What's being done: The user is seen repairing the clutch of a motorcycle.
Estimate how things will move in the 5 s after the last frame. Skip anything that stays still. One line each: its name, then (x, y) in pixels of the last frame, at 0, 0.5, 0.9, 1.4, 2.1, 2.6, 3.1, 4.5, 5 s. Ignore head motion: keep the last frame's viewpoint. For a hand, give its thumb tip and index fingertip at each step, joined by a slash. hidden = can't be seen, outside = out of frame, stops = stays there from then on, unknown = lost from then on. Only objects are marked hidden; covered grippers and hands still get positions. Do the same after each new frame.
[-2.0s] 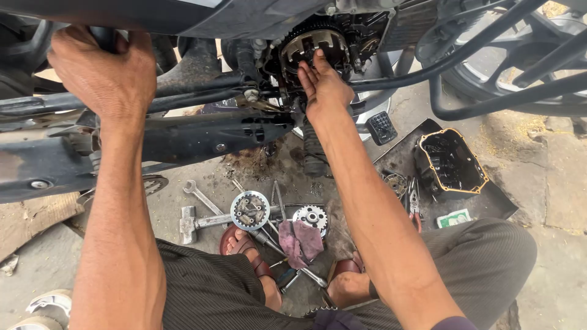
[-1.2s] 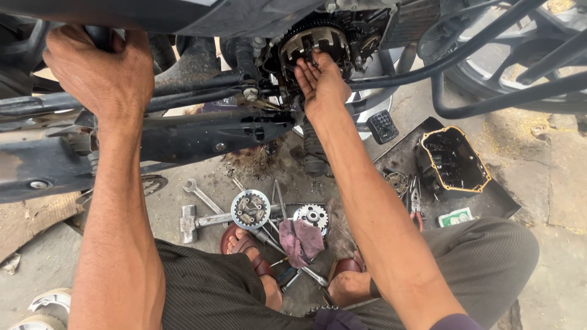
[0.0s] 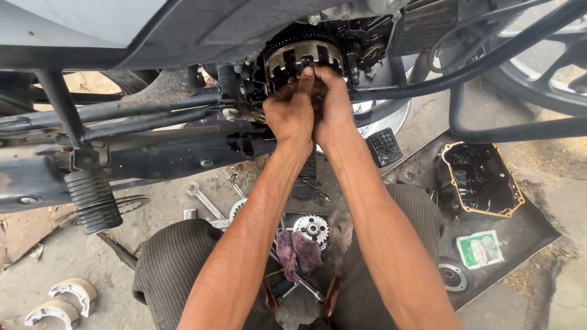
purple rag: (297, 254) (297, 254) (297, 254) (297, 254) (297, 254) (297, 254) (297, 254) (277, 262) (289, 280)
dirty gray-brown rag: (340, 232) (340, 232) (340, 232) (340, 232) (340, 232) (340, 232) (340, 232) (340, 232) (317, 240)
left hand: (308, 71)/(316, 88) (299, 71)/(316, 86) (298, 71)/(312, 82) (299, 74)/(314, 81) (306, 73)/(312, 85) (302, 75)/(310, 88) (301, 74)/(309, 86) (240, 181)/(241, 184) (271, 220)/(262, 218)
right hand: (315, 67)/(306, 74) (311, 64)/(299, 73) (309, 65)/(303, 70) (310, 65)/(302, 70) (314, 67)/(301, 71) (310, 68)/(302, 70) (308, 69)/(300, 73) (283, 285)/(283, 271) (329, 247)/(334, 234)

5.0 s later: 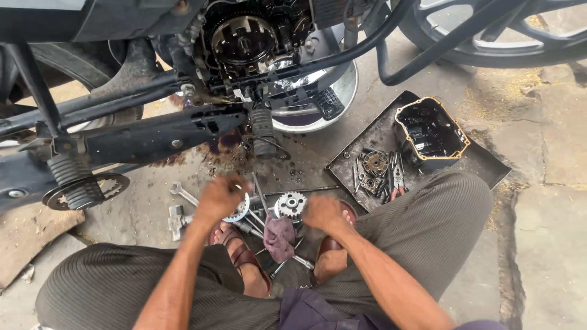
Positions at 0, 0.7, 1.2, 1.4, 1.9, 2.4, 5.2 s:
dirty gray-brown rag: (300, 214) (271, 229) (278, 225) (281, 226) (289, 227) (287, 230) hidden
left hand: (252, 186)/(246, 189) (278, 209)/(280, 212) (275, 211)/(275, 209) (277, 217)/(277, 213) (287, 223)/(275, 202) (271, 226)/(268, 221) (303, 235)/(303, 219)
right hand: (313, 214)/(316, 202) (292, 214)/(286, 210) (280, 222)/(278, 201) (278, 233)/(278, 215) (284, 204)/(293, 223) (287, 219)/(289, 215) unknown

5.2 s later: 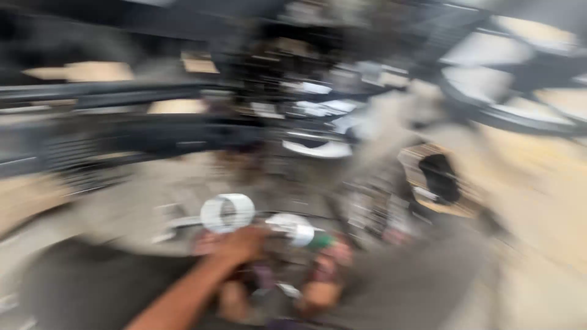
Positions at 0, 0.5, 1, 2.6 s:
left hand: (265, 259)/(266, 241) (222, 255)/(219, 244) (227, 257)/(226, 235) (219, 250)/(215, 237)

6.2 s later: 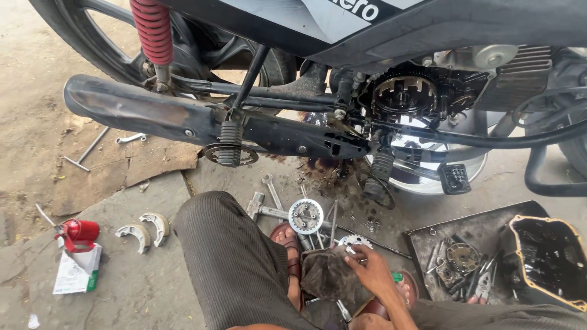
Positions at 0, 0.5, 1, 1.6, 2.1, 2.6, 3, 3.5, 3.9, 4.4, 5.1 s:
purple rag: hidden hidden hidden hidden hidden (321, 279) (324, 276) (320, 266) (344, 256) (336, 249) (361, 258)
dirty gray-brown rag: (328, 275) (328, 275) (328, 275) (324, 268) (345, 263) (344, 242) (380, 259) stops
right hand: (347, 258)/(353, 247) (348, 257)/(363, 231) (356, 259)/(379, 238) (328, 276)/(345, 275) (375, 268)/(377, 269) (350, 280)/(345, 260) (322, 278)/(325, 272) (319, 286)/(321, 281) (355, 249)/(352, 252) (334, 264)/(331, 256) (373, 248)/(365, 244)

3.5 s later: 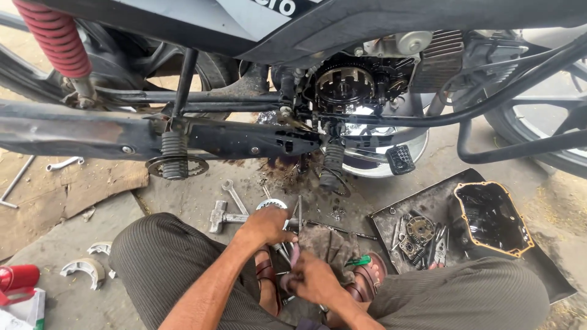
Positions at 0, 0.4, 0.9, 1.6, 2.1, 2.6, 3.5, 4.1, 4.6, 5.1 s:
purple rag: (293, 261) (315, 247) (305, 242) (330, 246) (300, 232) (307, 241) (308, 260) (339, 246) (329, 276) (324, 253)
left hand: (295, 243)/(283, 223) (305, 249)/(307, 236) (288, 225)/(300, 224) (336, 264)/(335, 223) (310, 219)/(307, 226) (308, 217)/(310, 223) (301, 217)/(319, 250) (328, 260)/(339, 249) (323, 282)/(324, 223) (324, 249)/(312, 236)
right hand: (295, 281)/(297, 276) (324, 239)/(321, 242) (306, 257)/(303, 249) (341, 234)/(333, 232) (311, 232)/(303, 219) (293, 268)/(297, 239) (305, 262)/(314, 262) (351, 230)/(338, 239) (316, 244)/(307, 252) (338, 231)/(319, 234)

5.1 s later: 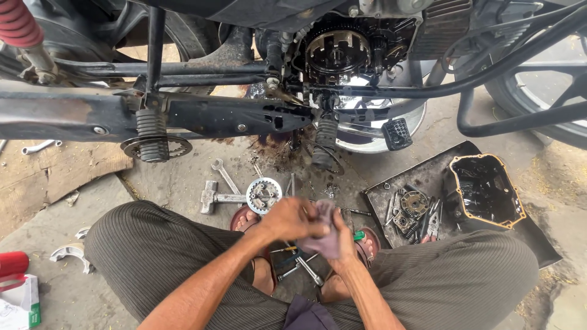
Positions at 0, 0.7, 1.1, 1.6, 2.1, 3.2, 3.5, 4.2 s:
purple rag: (323, 232) (323, 239) (316, 232) (307, 218) (289, 213) (305, 227) (321, 250) (317, 262)
left hand: (323, 229)/(310, 215) (331, 232)/(326, 200) (323, 229)/(324, 210) (311, 208)/(305, 209) (292, 193)/(300, 202) (327, 217)/(323, 239) (333, 231)/(322, 255) (340, 245)/(316, 270)
right hand: (337, 209)/(317, 213) (345, 208)/(323, 215) (343, 211)/(325, 213) (304, 230)/(313, 201) (288, 258)/(304, 209) (293, 259)/(296, 236) (292, 263)/(327, 203) (315, 261)/(320, 219)

